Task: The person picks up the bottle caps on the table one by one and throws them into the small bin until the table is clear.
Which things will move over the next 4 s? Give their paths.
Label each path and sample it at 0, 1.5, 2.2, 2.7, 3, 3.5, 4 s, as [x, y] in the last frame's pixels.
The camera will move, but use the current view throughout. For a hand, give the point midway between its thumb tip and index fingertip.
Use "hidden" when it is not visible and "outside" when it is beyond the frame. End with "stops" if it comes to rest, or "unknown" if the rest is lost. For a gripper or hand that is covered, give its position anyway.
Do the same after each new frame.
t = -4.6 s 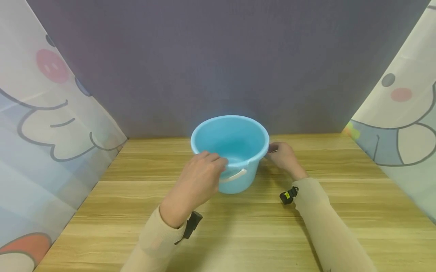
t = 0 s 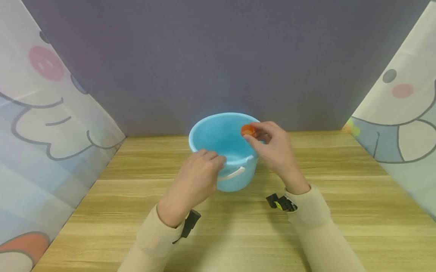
right hand: [247, 131] [250, 131] [257, 128] [265, 124] [269, 124] [273, 126] [276, 126]

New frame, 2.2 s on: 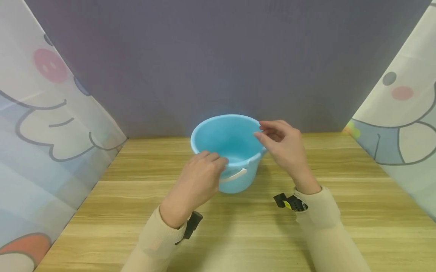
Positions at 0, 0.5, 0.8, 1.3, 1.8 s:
right hand: [259, 129] [266, 126] [270, 126] [275, 127] [277, 128]

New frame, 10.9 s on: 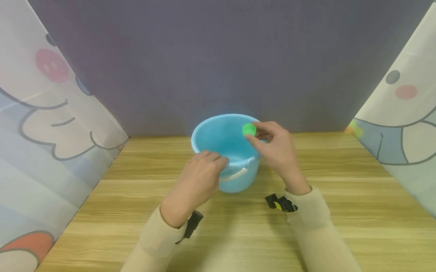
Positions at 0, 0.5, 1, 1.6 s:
green bottle cap: hidden [246, 132] [244, 157] hidden

